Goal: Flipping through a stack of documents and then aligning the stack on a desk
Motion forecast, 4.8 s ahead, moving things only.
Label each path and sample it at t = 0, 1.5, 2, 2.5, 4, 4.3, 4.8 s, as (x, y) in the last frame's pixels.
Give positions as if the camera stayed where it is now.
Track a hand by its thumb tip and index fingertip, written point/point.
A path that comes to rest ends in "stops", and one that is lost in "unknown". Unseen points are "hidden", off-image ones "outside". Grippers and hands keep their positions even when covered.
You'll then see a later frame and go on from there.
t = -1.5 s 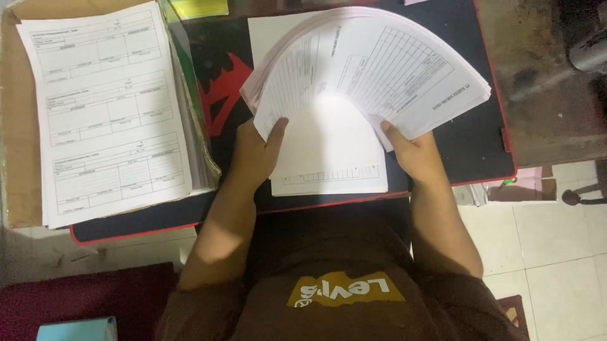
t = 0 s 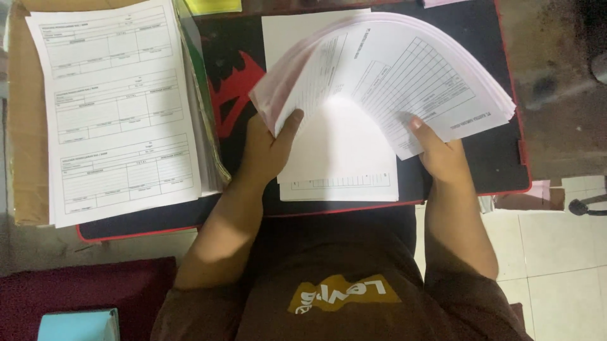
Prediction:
stack of printed forms: (370, 62) (394, 76) (399, 87) (412, 81) (371, 69) (367, 74) (371, 76)
left hand: (298, 104)/(295, 91) (295, 120)/(254, 76) (333, 100)/(318, 51) (343, 117)/(308, 137) (304, 108)/(282, 82) (305, 113)/(284, 90) (300, 105)/(294, 101)

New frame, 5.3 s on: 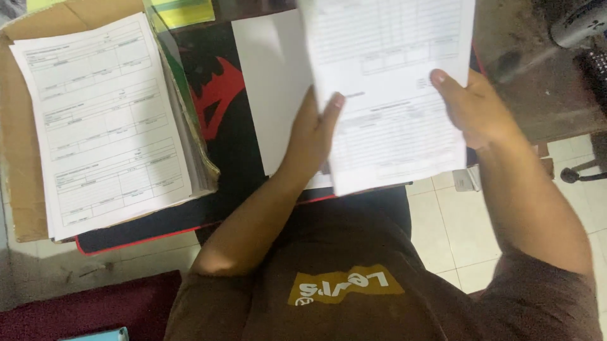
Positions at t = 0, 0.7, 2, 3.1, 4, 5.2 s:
stack of printed forms: (394, 85) (494, 76) (486, 80) (477, 77) stops
stack of blank white and pink sheets: (280, 95) (280, 95) (280, 95) (280, 95) (280, 95) (302, 104)
left hand: (339, 95)/(339, 74) (322, 163)/(335, 152) (274, 159)/(280, 157) (273, 155)/(278, 151) (273, 161)/(275, 156) (292, 183)/(284, 172)
right hand: (433, 73)/(416, 73) (526, 70)/(520, 85) (510, 68)/(534, 83) (399, 149)/(381, 146) (344, 240)/(338, 264) (350, 160)/(347, 154)

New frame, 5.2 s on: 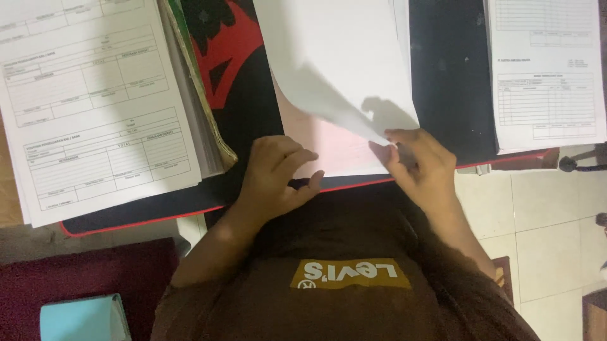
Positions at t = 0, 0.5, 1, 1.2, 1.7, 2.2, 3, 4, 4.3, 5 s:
stack of blank white and pink sheets: (341, 76) (340, 74) (345, 86) (345, 89) (346, 78) (345, 79) (347, 82) (374, 27) (403, 3) outside
left hand: (319, 171)/(311, 158) (323, 152)/(301, 109) (329, 165)/(307, 110) (320, 183)/(289, 118) (310, 183)/(305, 136) (310, 183)/(302, 140) (316, 185)/(297, 134) (313, 79)/(279, 38) (317, 52)/(308, 20) (295, 57)/(276, 26)
right hand: (385, 147)/(383, 139) (408, 143)/(420, 123) (393, 184)/(411, 136) (415, 188)/(435, 146) (431, 204)/(431, 157) (441, 191)/(438, 149) (405, 84)/(389, 90) (434, 79)/(422, 48) (433, 58)/outside (426, 31)/outside

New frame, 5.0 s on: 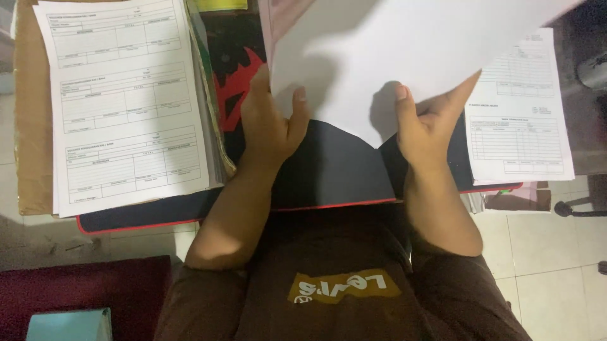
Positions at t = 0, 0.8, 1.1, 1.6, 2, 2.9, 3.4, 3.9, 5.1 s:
stack of blank white and pink sheets: (379, 52) (379, 36) (378, 37) (381, 39) (372, 45) (374, 105) (358, 127) (376, 134) (382, 45)
left hand: (295, 92)/(281, 70) (294, 82)/(296, 73) (294, 85)/(294, 85) (306, 89)/(298, 68) (305, 90)/(302, 84) (284, 82)/(282, 98) (309, 107)/(299, 90) (301, 98)/(300, 83) (307, 95)/(291, 68)
right hand: (399, 79)/(480, 46) (405, 79)/(455, 42) (403, 85)/(448, 49) (472, 57)/(515, 43) outside (499, 174)/(490, 28) (434, 110)/(455, 77) (449, 92)/(435, 86) (432, 88)/(453, 53)

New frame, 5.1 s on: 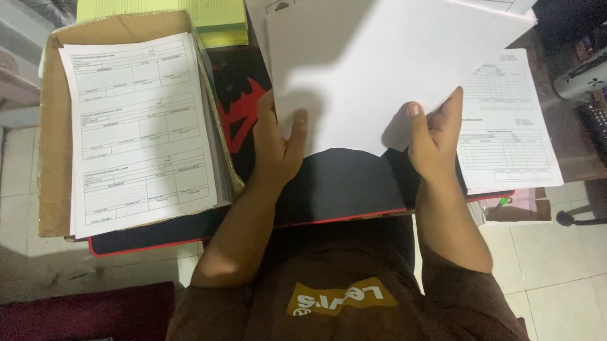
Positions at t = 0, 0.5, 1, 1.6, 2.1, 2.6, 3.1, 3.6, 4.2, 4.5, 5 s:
stack of blank white and pink sheets: (370, 66) (371, 67) (372, 69) (378, 69) (397, 61) (395, 69) (359, 62) (374, 82) (400, 78) (372, 68) (371, 72)
left hand: (306, 112)/(291, 90) (303, 116)/(293, 98) (313, 106)/(264, 62) (310, 95)/(258, 55) (327, 99)/(304, 65) (302, 99)/(299, 81) (311, 104)/(295, 81) (318, 114)/(307, 96) (320, 115)/(313, 100) (313, 102)/(304, 86) (311, 105)/(295, 81)
right hand: (418, 102)/(435, 71) (403, 102)/(425, 70) (422, 98)/(441, 86) (415, 101)/(444, 63) (422, 91)/(486, 54) (410, 98)/(460, 65) (390, 116)/(409, 85) (386, 117)/(408, 98) (378, 118)/(397, 95) (377, 115)/(383, 97) (377, 114)/(392, 96)

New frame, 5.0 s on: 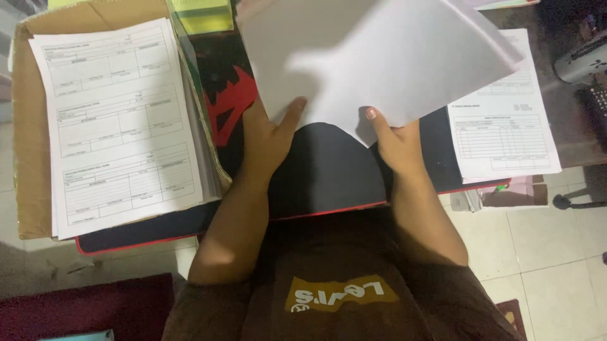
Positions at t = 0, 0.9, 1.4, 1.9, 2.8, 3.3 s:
stack of blank white and pink sheets: (360, 57) (430, 126) (415, 116) (407, 99) (400, 53) (393, 59)
left hand: (297, 94)/(279, 69) (393, 99)/(397, 79) (380, 97)/(381, 112) (354, 75)/(325, 106) (321, 77)/(319, 107) (307, 92)/(298, 83)
right hand: (368, 103)/(384, 82) (477, 96)/(441, 105) (458, 81)/(460, 110) (573, 86)/(605, 72) (402, 90)/(409, 62) (388, 94)/(403, 70)

